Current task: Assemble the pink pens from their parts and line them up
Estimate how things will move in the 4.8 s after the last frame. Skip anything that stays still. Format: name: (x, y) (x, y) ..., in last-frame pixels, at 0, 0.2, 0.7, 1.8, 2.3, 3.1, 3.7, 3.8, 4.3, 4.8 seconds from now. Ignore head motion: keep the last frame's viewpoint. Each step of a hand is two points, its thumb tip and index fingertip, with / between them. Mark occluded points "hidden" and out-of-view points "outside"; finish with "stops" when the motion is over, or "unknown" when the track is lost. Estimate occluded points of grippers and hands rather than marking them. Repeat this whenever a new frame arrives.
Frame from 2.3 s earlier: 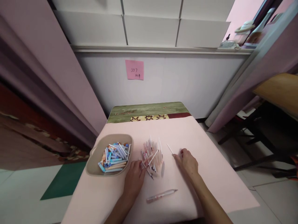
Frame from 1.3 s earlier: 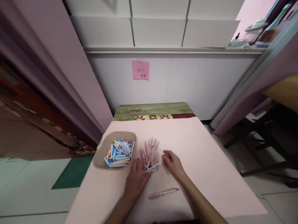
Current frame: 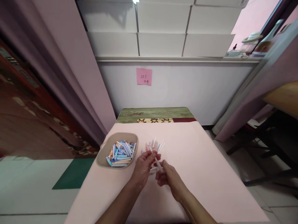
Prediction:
translucent pink pen: (158, 164) (158, 163) (158, 161) hidden (153, 186) hidden hidden hidden hidden hidden
pile of translucent pink pen parts: (153, 152) (153, 152) (153, 152) (153, 152) (153, 152) (149, 159) stops
white pen refill: hidden hidden hidden (150, 144) (151, 135) (143, 146) stops
left hand: (156, 154)/(156, 154) (155, 153)/(155, 152) (154, 151)/(155, 150) (146, 166)/(147, 160) (179, 216)/(177, 190) (149, 178)/(152, 174) (151, 178)/(148, 162) (152, 179)/(147, 162) stops
right hand: (160, 163)/(156, 170) (159, 165)/(158, 168) (161, 163)/(159, 169) (166, 164)/(166, 159) (157, 140)/(159, 135) (149, 147)/(148, 148) (173, 160)/(172, 154) (171, 160)/(171, 154) (168, 161)/(169, 155) (168, 162)/(168, 155)

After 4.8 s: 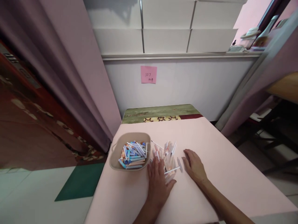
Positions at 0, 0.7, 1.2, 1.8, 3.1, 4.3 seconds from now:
left hand: (172, 179)/(164, 160) (171, 181)/(164, 161) (172, 181)/(164, 161) (174, 180)/(165, 159) (175, 181)/(162, 156) (170, 166)/(162, 155)
right hand: (185, 158)/(184, 151) (186, 158)/(184, 151) (186, 157)/(185, 151) (187, 158)/(185, 152) (187, 158)/(185, 152) (165, 142)/(165, 142)

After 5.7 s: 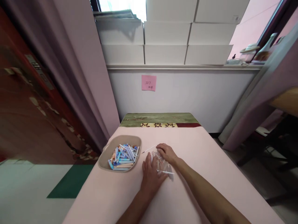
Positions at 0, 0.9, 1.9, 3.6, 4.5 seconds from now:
pile of translucent pink pen parts: (161, 163) (157, 162) (155, 162) (161, 158) (158, 157)
left hand: (165, 176)/(156, 157) (159, 174)/(154, 156) (124, 173)/(127, 169) (165, 173)/(161, 154) (152, 157)/(150, 151)
right hand: (160, 150)/(157, 148) (155, 179)/(160, 157) (165, 164)/(168, 152) (175, 154)/(171, 152) (172, 157)/(172, 163)

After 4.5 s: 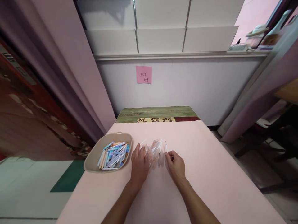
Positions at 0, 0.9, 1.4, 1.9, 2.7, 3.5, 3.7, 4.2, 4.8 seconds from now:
pile of translucent pink pen parts: (153, 153) (153, 154) (146, 156) (146, 153) (150, 158) stops
white pen refill: (166, 149) (169, 148) (173, 149) (167, 150) (160, 156) (161, 162) stops
left hand: (146, 154)/(145, 147) (144, 163)/(145, 155) (168, 152)/(166, 142) (160, 152)/(159, 149) (145, 151)/(144, 149) (144, 168)/(150, 168) (146, 169)/(150, 163) (151, 218)/(151, 168) (147, 175)/(142, 159)
right hand: (167, 153)/(168, 159) (171, 153)/(171, 149) (174, 152)/(175, 148) (170, 153)/(170, 150) (160, 160)/(161, 157) (165, 158)/(165, 155) (166, 158)/(165, 156) (168, 158)/(167, 153) (169, 156)/(168, 152)

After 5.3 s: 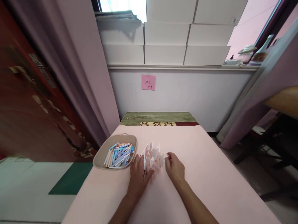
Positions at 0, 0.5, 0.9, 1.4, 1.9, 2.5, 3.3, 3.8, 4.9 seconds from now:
left hand: (150, 170)/(143, 156) (150, 170)/(144, 155) (148, 169)/(143, 155) (148, 168)/(142, 155) (147, 168)/(142, 155) (158, 179)/(159, 179) (151, 181)/(142, 160) (154, 179)/(145, 156) (157, 165)/(153, 152)
right hand: (169, 158)/(169, 154) (172, 155)/(171, 151) (174, 153)/(171, 153) (174, 151)/(170, 157) (174, 153)/(171, 160) (170, 163)/(169, 165) (172, 165)/(172, 162) (170, 164)/(168, 164) (164, 159)/(162, 154)

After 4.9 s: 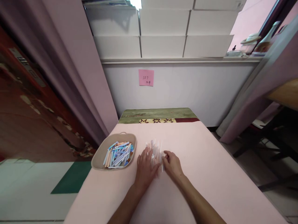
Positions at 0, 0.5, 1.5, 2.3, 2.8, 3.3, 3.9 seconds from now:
pile of translucent pink pen parts: (153, 156) (153, 156) (156, 178) stops
left hand: (157, 164)/(153, 151) (155, 164)/(155, 154) (156, 164)/(157, 153) (153, 119)/(161, 140) (151, 119)/(160, 141) (151, 121)/(160, 144) (155, 151)/(154, 159)
right hand: (164, 158)/(163, 152) (165, 158)/(164, 154) (167, 159)/(165, 155) (177, 111)/(173, 132) (173, 115)/(170, 136) (172, 117)/(171, 138) (168, 146)/(168, 150)

